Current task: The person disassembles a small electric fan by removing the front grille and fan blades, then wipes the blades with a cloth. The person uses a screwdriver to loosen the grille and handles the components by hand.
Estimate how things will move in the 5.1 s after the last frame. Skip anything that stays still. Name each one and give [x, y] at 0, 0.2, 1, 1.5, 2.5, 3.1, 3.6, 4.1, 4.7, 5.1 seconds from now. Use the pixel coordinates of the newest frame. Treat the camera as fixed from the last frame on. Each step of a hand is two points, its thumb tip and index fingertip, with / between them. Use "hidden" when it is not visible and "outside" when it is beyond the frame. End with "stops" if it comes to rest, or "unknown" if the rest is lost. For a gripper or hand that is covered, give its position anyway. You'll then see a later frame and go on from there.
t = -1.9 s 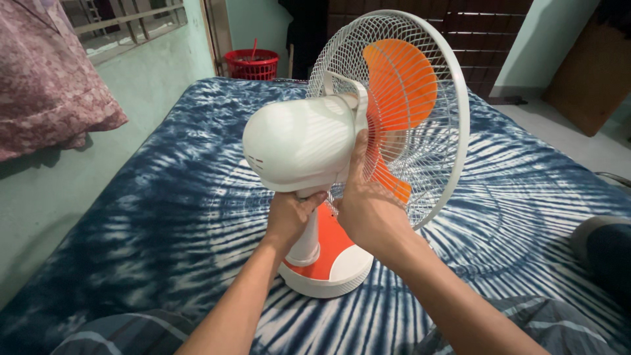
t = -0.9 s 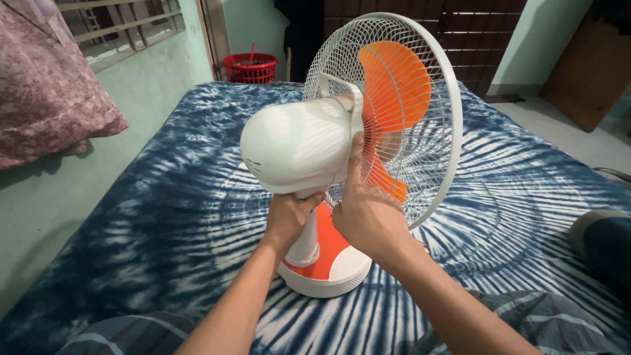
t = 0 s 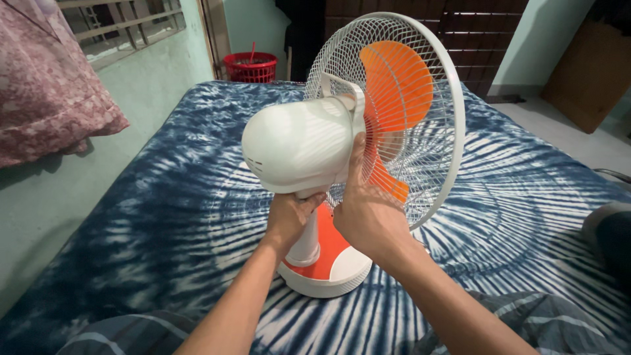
white and orange table fan: [348, 148] [347, 149] [345, 150] [347, 152] [273, 168] [212, 180] [221, 175] [323, 171] [339, 178] [345, 169]
clear-handled screwdriver: hidden hidden [362, 308] [364, 279] [400, 293] [371, 240] [372, 243] [360, 311] [480, 97] [464, 100]
left hand: [325, 194]/[316, 182] [322, 196]/[314, 188] [325, 195]/[316, 186] [320, 202]/[313, 199] [262, 225]/[266, 212] [218, 258]/[228, 235] [218, 234]/[230, 226] [288, 177]/[297, 179] [263, 130]/[276, 141] [308, 62]/[287, 65]
right hand: [341, 208]/[374, 135] [342, 228]/[360, 166] [367, 334]/[365, 330] [364, 295]/[353, 287] [381, 270]/[383, 287] [338, 248]/[345, 257] [339, 250]/[349, 261] [338, 308]/[341, 333] [460, 97]/[444, 101] [451, 91]/[438, 100]

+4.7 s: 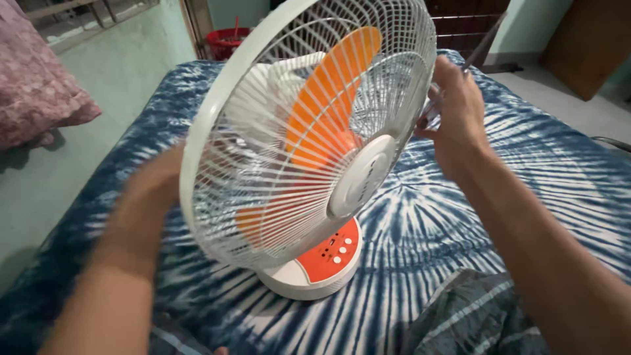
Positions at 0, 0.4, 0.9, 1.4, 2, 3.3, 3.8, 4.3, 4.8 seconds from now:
white and orange table fan: [315, 163] [319, 155] [305, 155] [296, 159] [291, 155] [278, 151] [272, 152] [229, 165] [201, 179]
clear-handled screwdriver: [466, 65] [449, 70] [460, 76] [474, 94] [470, 76] [383, 245] [354, 250] [380, 240] [417, 215]
left hand: [225, 115]/[244, 126] [250, 29]/[234, 36] [184, 28]/[204, 56] [138, 17]/[147, 82] [154, 216]/[143, 200] [32, 39]/[50, 6] outside [68, 9]/[70, 3] outside
right hand: [444, 67]/[428, 72] [434, 60]/[421, 71] [424, 76]/[423, 89] [416, 101]/[435, 110] [445, 79]/[423, 101] [378, 228]/[371, 214] [366, 226]/[343, 214] [358, 231]/[358, 235] [357, 210]/[378, 224]

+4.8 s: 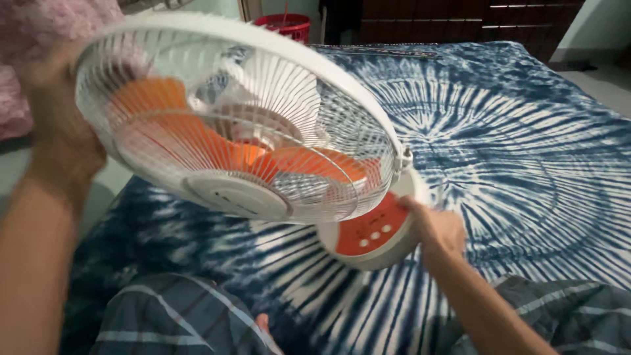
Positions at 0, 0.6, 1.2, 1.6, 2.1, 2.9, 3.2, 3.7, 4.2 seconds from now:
white and orange table fan: [266, 158] [358, 194] [366, 190] [363, 192] [365, 193] [364, 193] [364, 192] [359, 191] [364, 202]
clear-handled screwdriver: [471, 217] [534, 187] [474, 183] [468, 176] [462, 175] [445, 185] [446, 182] [460, 171] [553, 203]
left hand: [84, 55]/[115, 64] [340, 108]/[333, 100] [400, 120]/[378, 125] [407, 130]/[376, 136] [407, 129]/[375, 136] [399, 120]/[379, 130] [414, 133]/[381, 126] [419, 177]/[367, 147] [430, 179]/[366, 163]
right hand: [406, 205]/[425, 222] [498, 197]/[534, 219] [483, 196]/[476, 173] [472, 189]/[461, 169] [462, 186]/[454, 168] [459, 181]/[438, 201] [463, 181]/[443, 201] [469, 184]/[472, 169] [480, 212]/[558, 222]

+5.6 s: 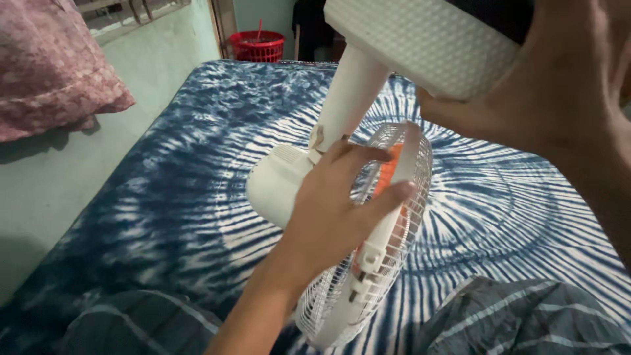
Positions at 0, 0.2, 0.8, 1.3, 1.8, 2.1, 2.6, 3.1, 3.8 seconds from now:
white and orange table fan: [355, 148] [349, 154] [342, 171] [344, 174] [341, 181] [326, 181] [293, 189] [271, 159] [271, 170]
clear-handled screwdriver: hidden hidden hidden [476, 191] [475, 189] [475, 216] [449, 212] [442, 199] [434, 183]
left hand: [400, 191]/[380, 160] [405, 166]/[401, 116] [390, 131]/[387, 116] [386, 128]/[390, 114] [392, 130]/[392, 115] [400, 146]/[386, 120] [369, 131]/[337, 113] [450, 189]/[433, 186] [434, 221]/[421, 191]

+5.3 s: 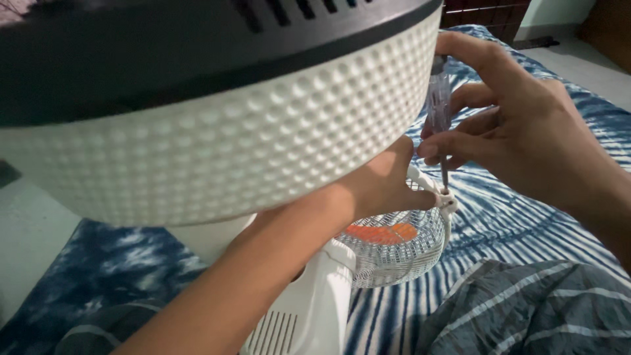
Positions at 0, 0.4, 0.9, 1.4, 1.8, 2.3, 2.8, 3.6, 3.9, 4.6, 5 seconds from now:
white and orange table fan: [266, 168] [267, 167] [268, 172] [273, 176] [282, 175] [272, 171] [278, 172] [283, 163] [277, 152] [260, 156] [270, 160]
clear-handled screwdriver: [440, 118] [443, 121] [446, 118] [445, 132] [455, 139] [469, 118] [472, 133] [468, 134] [460, 129] [439, 121] [453, 124]
left hand: [433, 209]/[396, 164] [435, 211]/[404, 167] [433, 208]/[398, 167] [438, 210]/[421, 148] [445, 219]/[423, 149] [448, 213]/[433, 141] [446, 216]/[419, 152] [445, 213]/[394, 181] [451, 215]/[404, 163] [437, 206]/[384, 176] [439, 211]/[387, 185]
right hand: [440, 140]/[441, 43] [451, 135]/[427, 50] [457, 133]/[437, 45] [452, 140]/[427, 51] [462, 148]/[447, 62] [480, 136]/[470, 52] [473, 156]/[474, 70] [478, 149]/[474, 66] [471, 149]/[462, 73] [458, 139]/[450, 61] [458, 142]/[448, 59]

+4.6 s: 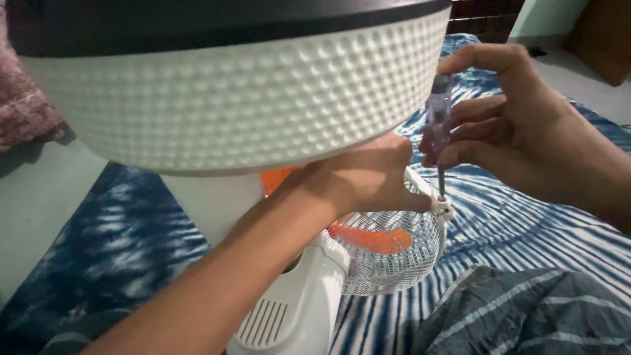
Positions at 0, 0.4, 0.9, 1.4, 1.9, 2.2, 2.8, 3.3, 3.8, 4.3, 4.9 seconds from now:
white and orange table fan: [261, 158] [271, 161] [273, 164] [284, 154] [279, 165] [282, 160] [286, 171] [291, 166] [295, 170] [286, 175] [285, 178]
clear-handled screwdriver: [440, 130] [454, 134] [451, 131] [449, 133] [456, 134] [458, 137] [472, 133] [467, 132] [465, 132] [468, 133] [471, 128]
left hand: [435, 214]/[383, 182] [437, 219]/[386, 192] [451, 208]/[413, 176] [457, 230]/[435, 158] [468, 238]/[436, 166] [462, 238]/[431, 176] [465, 238]/[432, 187] [458, 235]/[431, 186] [465, 239]/[439, 188] stops
right hand: [458, 149]/[453, 73] [458, 152]/[451, 71] [449, 159]/[475, 74] [449, 162]/[460, 75] [456, 160]/[477, 72] [464, 154]/[481, 83] [473, 150]/[494, 79] [480, 141]/[476, 78] [466, 125]/[480, 76] [466, 129]/[487, 82] [475, 136]/[498, 71]

